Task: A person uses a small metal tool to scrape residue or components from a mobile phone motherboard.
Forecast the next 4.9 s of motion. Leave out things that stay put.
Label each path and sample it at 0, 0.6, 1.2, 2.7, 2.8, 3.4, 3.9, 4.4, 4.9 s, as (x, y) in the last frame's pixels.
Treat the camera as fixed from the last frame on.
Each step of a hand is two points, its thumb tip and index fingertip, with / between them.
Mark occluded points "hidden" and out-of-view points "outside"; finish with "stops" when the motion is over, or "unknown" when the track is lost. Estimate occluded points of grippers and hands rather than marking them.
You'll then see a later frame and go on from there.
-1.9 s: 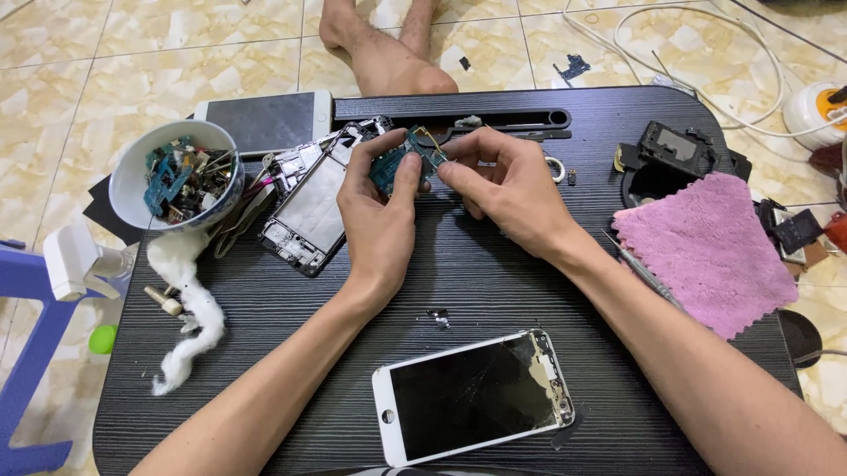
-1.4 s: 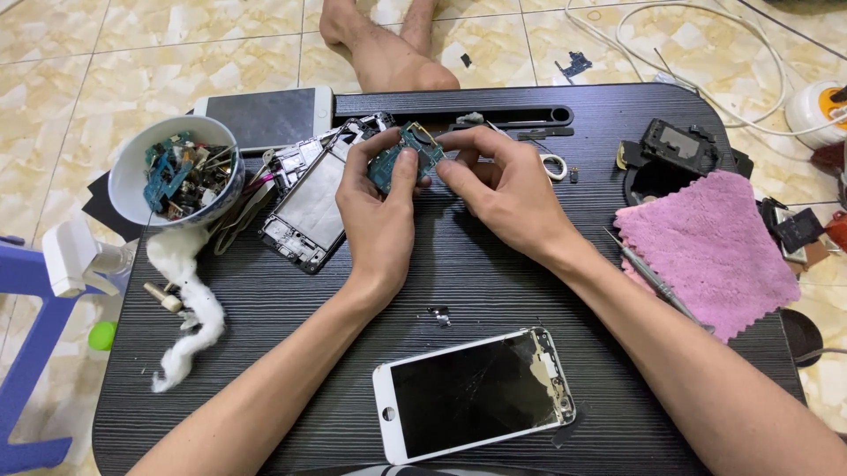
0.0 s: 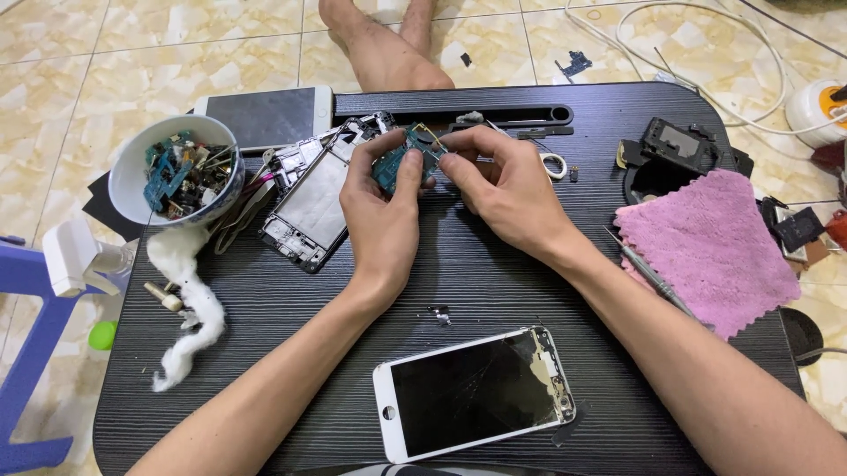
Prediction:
teal phone motherboard: (406, 157) (404, 155) (407, 156) (408, 159) (418, 160) stops
left hand: (406, 152)/(395, 128) (406, 150)/(391, 129) (404, 151)/(392, 131) (423, 153)/(401, 124) (425, 155)/(403, 125) (421, 157)/(397, 132) (419, 154)/(400, 125) stops
right hand: (447, 161)/(436, 144) (444, 161)/(436, 127) (449, 162)/(440, 125) (448, 160)/(438, 132) (453, 154)/(439, 125) (457, 153)/(441, 128) (453, 158)/(442, 131) (445, 162)/(438, 138) (449, 160)/(437, 138)

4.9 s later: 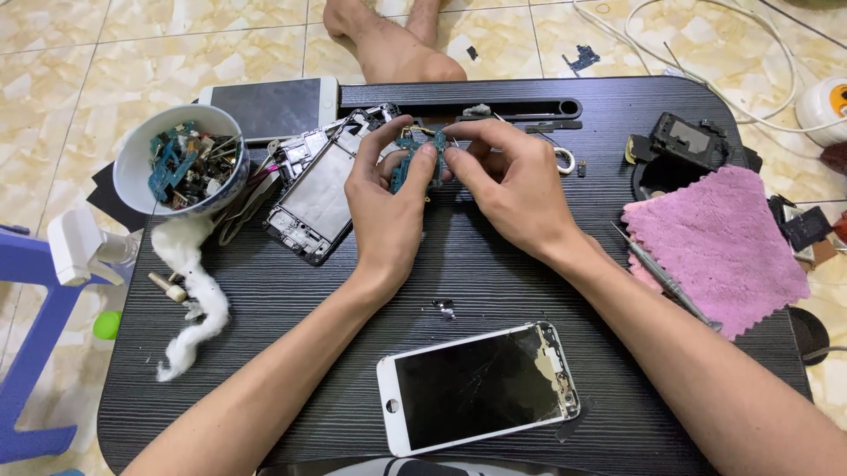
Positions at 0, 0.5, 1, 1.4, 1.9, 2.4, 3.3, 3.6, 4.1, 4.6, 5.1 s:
small metal tweezers: hidden hidden (462, 144) (451, 144) (452, 149) (457, 162) (462, 152) (471, 151) (462, 153) (477, 150) (470, 154)
left hand: (418, 146)/(398, 115) (421, 148)/(402, 120) (418, 151)/(389, 117) (412, 149)/(385, 113) (406, 145)/(391, 115) (399, 144)/(387, 117) (399, 148)/(390, 120) (400, 144)/(392, 118) stops
right hand: (453, 153)/(441, 130) (455, 149)/(441, 131) (462, 154)/(449, 131) (458, 147)/(442, 134) (462, 138)/(454, 142) (455, 163)/(454, 164) (459, 151)/(453, 155) stops

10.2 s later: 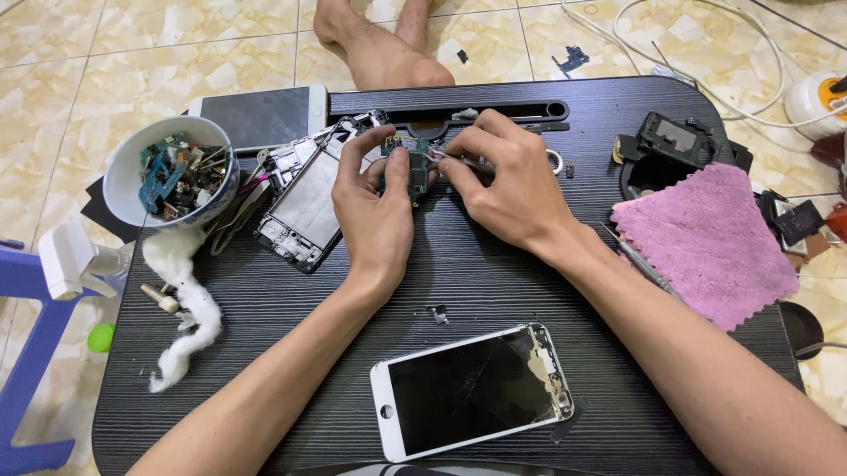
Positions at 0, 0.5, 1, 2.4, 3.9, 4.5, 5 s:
teal phone motherboard: (408, 163) (407, 162) (408, 164) (422, 147) (414, 140) (411, 144) (418, 152)
left hand: (397, 150)/(388, 125) (397, 151)/(388, 127) (398, 151)/(388, 129) (438, 173)/(408, 114) (409, 162)/(379, 100) (417, 156)/(378, 119) (427, 157)/(400, 111)
right hand: (449, 160)/(445, 163) (448, 161)/(444, 164) (454, 152)/(452, 157) (460, 161)/(463, 166) (448, 170)/(446, 167) (449, 168)/(445, 164) (458, 150)/(453, 151)

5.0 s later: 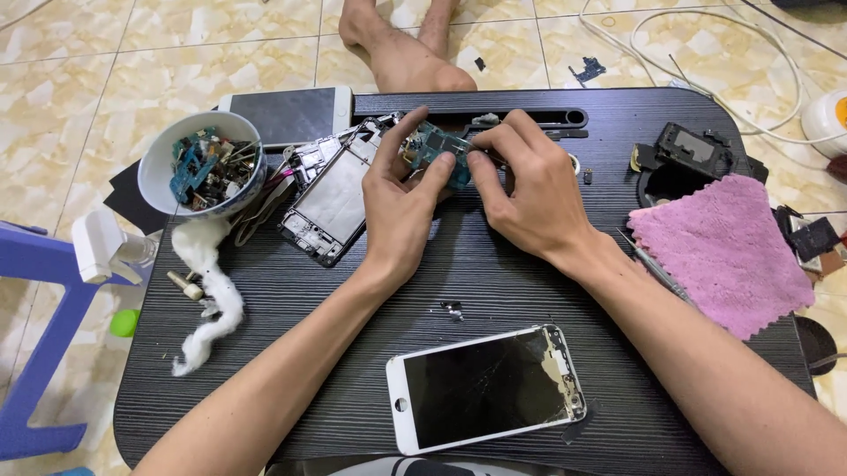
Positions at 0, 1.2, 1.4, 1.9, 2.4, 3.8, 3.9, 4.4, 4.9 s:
small metal tweezers: (490, 156) (502, 155) (497, 162) (492, 168) (482, 170) (500, 148) (500, 147) (498, 161) (504, 167)
left hand: (445, 156)/(420, 111) (420, 149)/(436, 125) (421, 148)/(435, 124) (420, 145)/(436, 126) (414, 144)/(430, 124) (446, 160)/(436, 120) (448, 160)/(438, 120) (444, 160)/(428, 128) (449, 163)/(434, 132)
right hand: (476, 150)/(471, 151) (481, 146)/(458, 125) (471, 158)/(462, 135) (467, 166)/(455, 137) (458, 169)/(447, 143) (489, 142)/(483, 128) (486, 137)/(479, 126) (476, 145)/(460, 133) (479, 141)/(464, 135)

